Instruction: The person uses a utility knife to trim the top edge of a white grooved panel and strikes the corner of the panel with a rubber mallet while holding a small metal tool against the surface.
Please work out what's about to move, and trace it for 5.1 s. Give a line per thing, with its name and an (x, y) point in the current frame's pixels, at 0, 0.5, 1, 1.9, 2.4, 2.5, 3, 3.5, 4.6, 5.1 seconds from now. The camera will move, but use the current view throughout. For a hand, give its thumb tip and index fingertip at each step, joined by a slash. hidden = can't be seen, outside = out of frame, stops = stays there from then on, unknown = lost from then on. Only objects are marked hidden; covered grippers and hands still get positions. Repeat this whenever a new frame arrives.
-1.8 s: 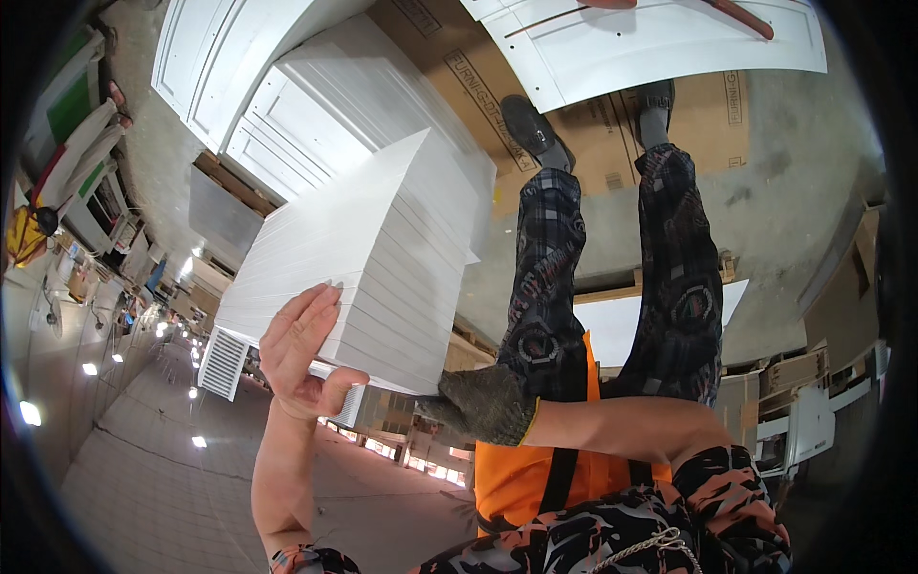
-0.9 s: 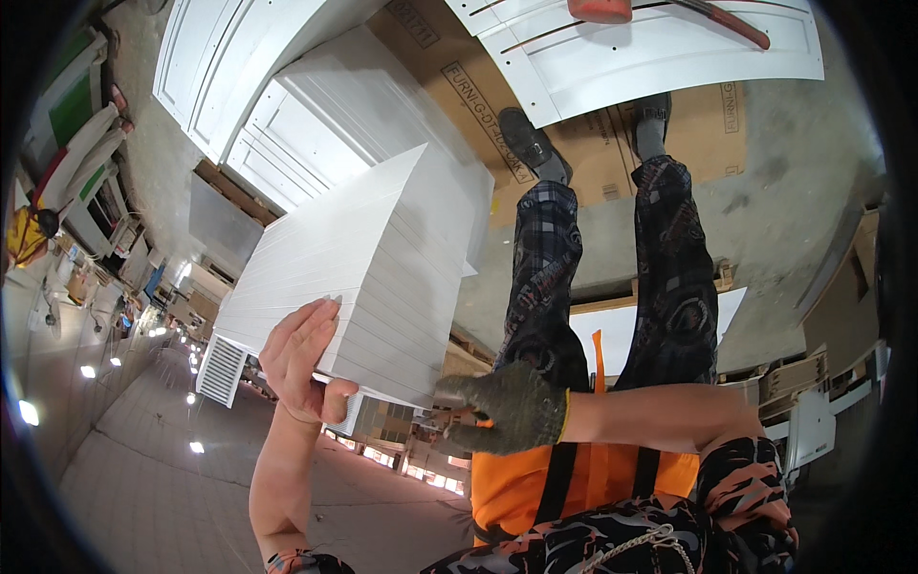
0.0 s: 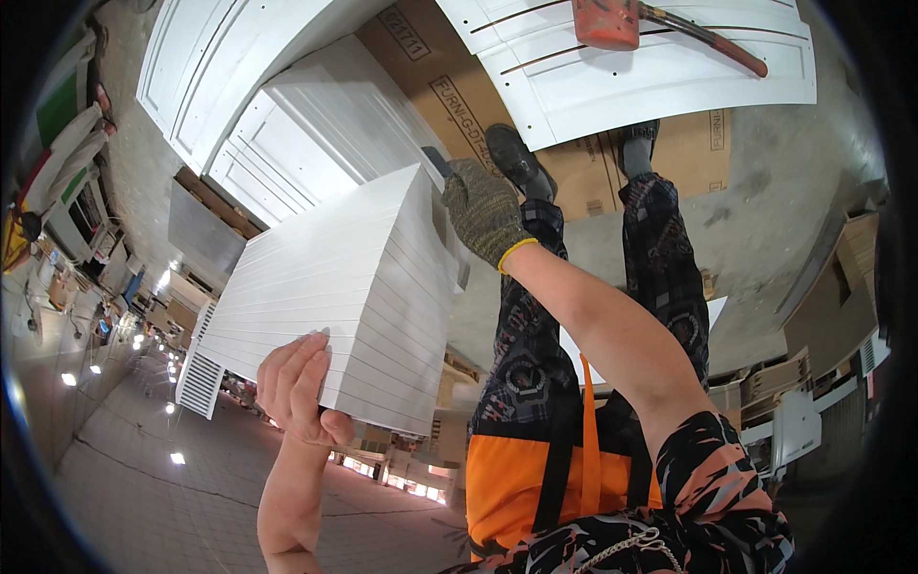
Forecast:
black and yellow utility knife: (440, 164) (549, 67) (570, 74) stops
red rubber mallet: (645, 14) (645, 14) (648, 11) (485, 243) (470, 220) (490, 197) (468, 194) (484, 171) (471, 183) (485, 207)
right hand: (447, 181)/(450, 176) (571, 87)/(570, 68) (670, 28)/outside (477, 300)/(500, 246) (481, 274)/(488, 226) (483, 258)/(494, 211) (477, 245)/(483, 198) (482, 224)/(495, 177) (483, 235)/(485, 184) (479, 260)/(498, 207)

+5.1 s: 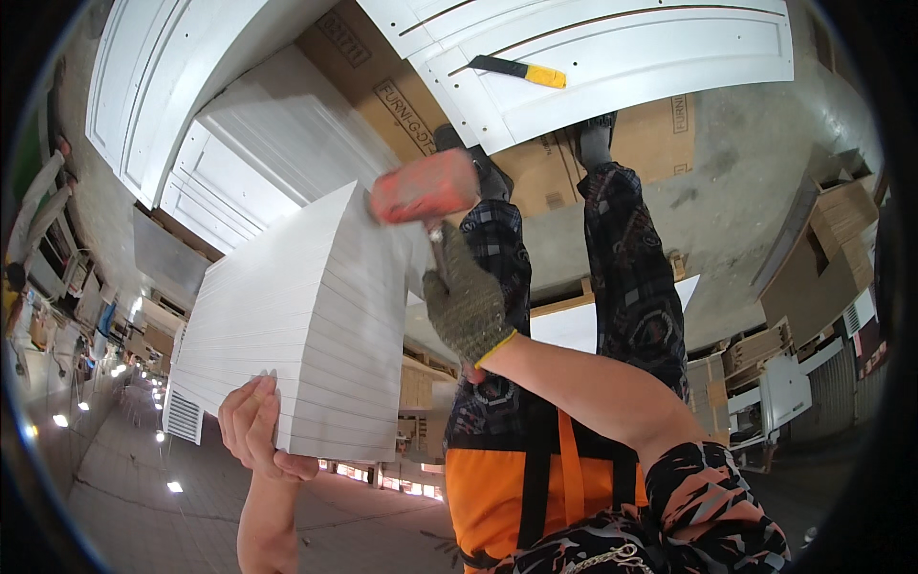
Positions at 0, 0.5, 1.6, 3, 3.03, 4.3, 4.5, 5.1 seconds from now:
red rubber mallet: (432, 221) (423, 235) (415, 202) (431, 320) (432, 322) (641, 19) outside outside
right hand: (431, 276)/(446, 218) (431, 293)/(438, 232) (431, 254)/(432, 202) (449, 372)/(451, 313) (452, 377)/(453, 318) (622, 74)/(640, 37) (652, 39)/(672, 3) (522, 76)/(526, 55)

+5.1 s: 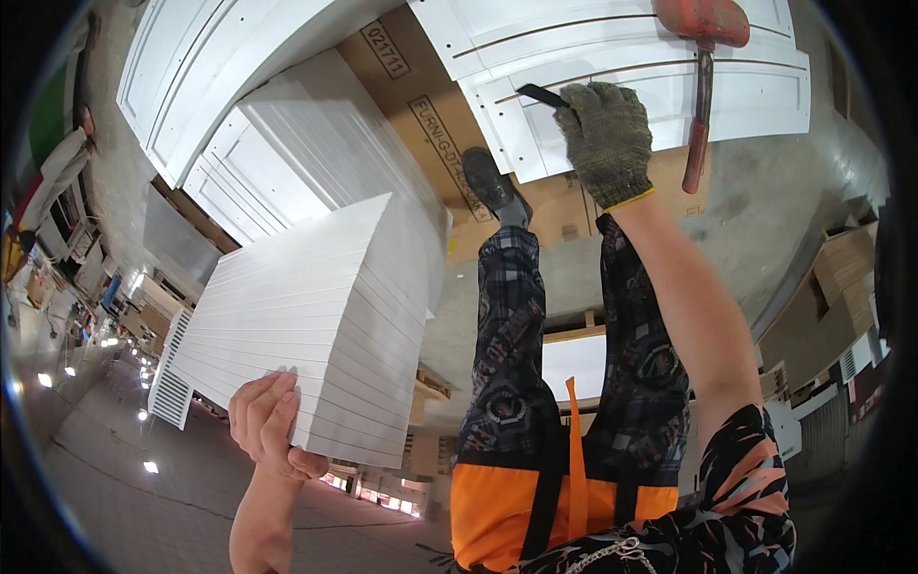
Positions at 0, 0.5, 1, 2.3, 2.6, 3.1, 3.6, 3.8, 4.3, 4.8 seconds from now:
black and yellow utility knife: (552, 99) (441, 180) (408, 193) (410, 194) (396, 198) hidden hidden hidden hidden hidden
left hand: (302, 444)/(292, 392) (307, 447)/(295, 396) (314, 466)/(300, 403) (231, 426)/(245, 398) (233, 428)/(240, 395) (230, 424)/(218, 394) (228, 418)/(221, 388) (228, 419)/(222, 388) (229, 409)/(227, 379) (223, 406)/(220, 378)
right hand: (565, 111)/(571, 91) (451, 203)/(457, 184) (420, 210)/(422, 195) (422, 210)/(418, 188) (409, 239)/(402, 210) (379, 369)/(361, 338) (371, 420)/(350, 383) (375, 426)/(350, 389) (381, 434)/(347, 397) (379, 417)/(341, 376)

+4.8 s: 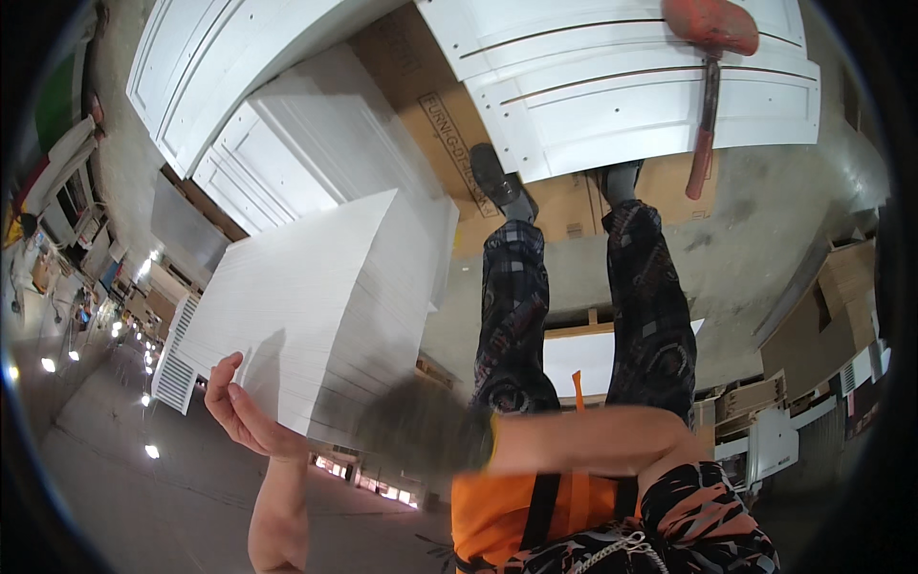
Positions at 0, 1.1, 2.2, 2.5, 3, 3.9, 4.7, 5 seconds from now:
left hand: (229, 391)/(227, 365) (234, 402)/(233, 372) (267, 410)/(220, 382) (244, 414)/(231, 378) (249, 415)/(245, 387) (245, 411)/(239, 381) (257, 413)/(221, 384) (252, 412)/(223, 382)
right hand: (378, 406)/(343, 365) (416, 199)/(413, 182) (387, 300)/(378, 268) (432, 194)/(418, 179) (422, 215)/(413, 195) (414, 207)/(411, 184) (361, 311)/(344, 270) (395, 257)/(385, 227)

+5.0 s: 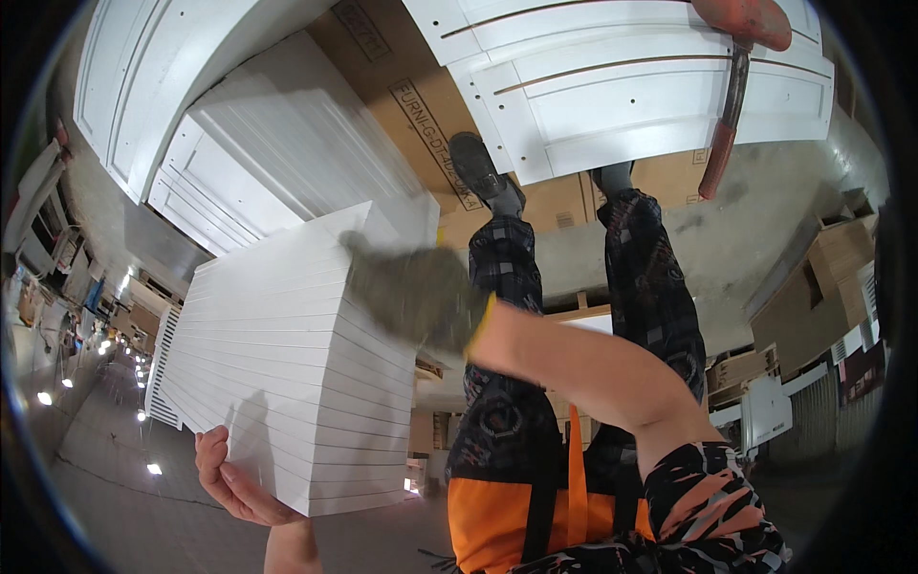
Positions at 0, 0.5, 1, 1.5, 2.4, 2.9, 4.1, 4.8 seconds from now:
black and yellow utility knife: hidden hidden (593, 77) (586, 80) (616, 88) stops
red rubber mallet: (742, 49) (742, 49) (742, 49) (742, 49) (742, 49) (752, 13) (315, 168) (332, 171)
left hand: (244, 470)/(208, 442) (236, 465)/(226, 437) (226, 456)/(220, 426) (225, 449)/(221, 411) (234, 454)/(231, 425) (232, 457)/(233, 426) (241, 472)/(243, 436) (240, 470)/(245, 438)
right hand: (375, 282)/(361, 245) (362, 422)/(330, 392) (614, 105)/(607, 61) (600, 112)/(601, 65) (741, 68)/(756, 71) (717, 46)/(728, 27) (372, 153)/(334, 158) (388, 149)/(342, 162)

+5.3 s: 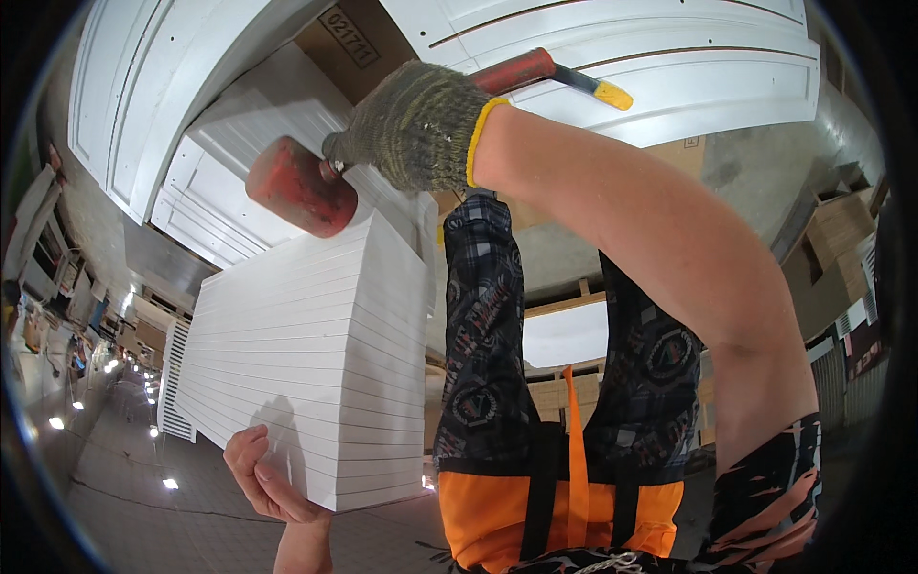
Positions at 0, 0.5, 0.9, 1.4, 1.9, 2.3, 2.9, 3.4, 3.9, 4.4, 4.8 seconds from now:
red rubber mallet: (331, 168) (335, 190) (343, 166) (350, 174) (354, 147) (389, 157) (440, 240) (442, 235) (431, 241) (352, 172) (332, 199)
left hand: (259, 474)/(261, 442) (261, 474)/(261, 443) (260, 473)/(261, 442) (262, 473)/(263, 443) (261, 475)/(262, 444) (294, 467)/(244, 444) (256, 466)/(257, 437) (270, 474)/(252, 440) (299, 465)/(248, 461) (300, 466)/(248, 464) (304, 464)/(252, 458)
right hand: (383, 153)/(342, 161) (381, 170)/(351, 175) (377, 157)/(355, 155) (379, 160)/(366, 156) (391, 149)/(383, 148) (433, 191)/(417, 156) (436, 301)/(453, 245) (433, 295)/(453, 235) (438, 300)/(443, 239) (423, 207)/(361, 164) (358, 174)/(303, 171)

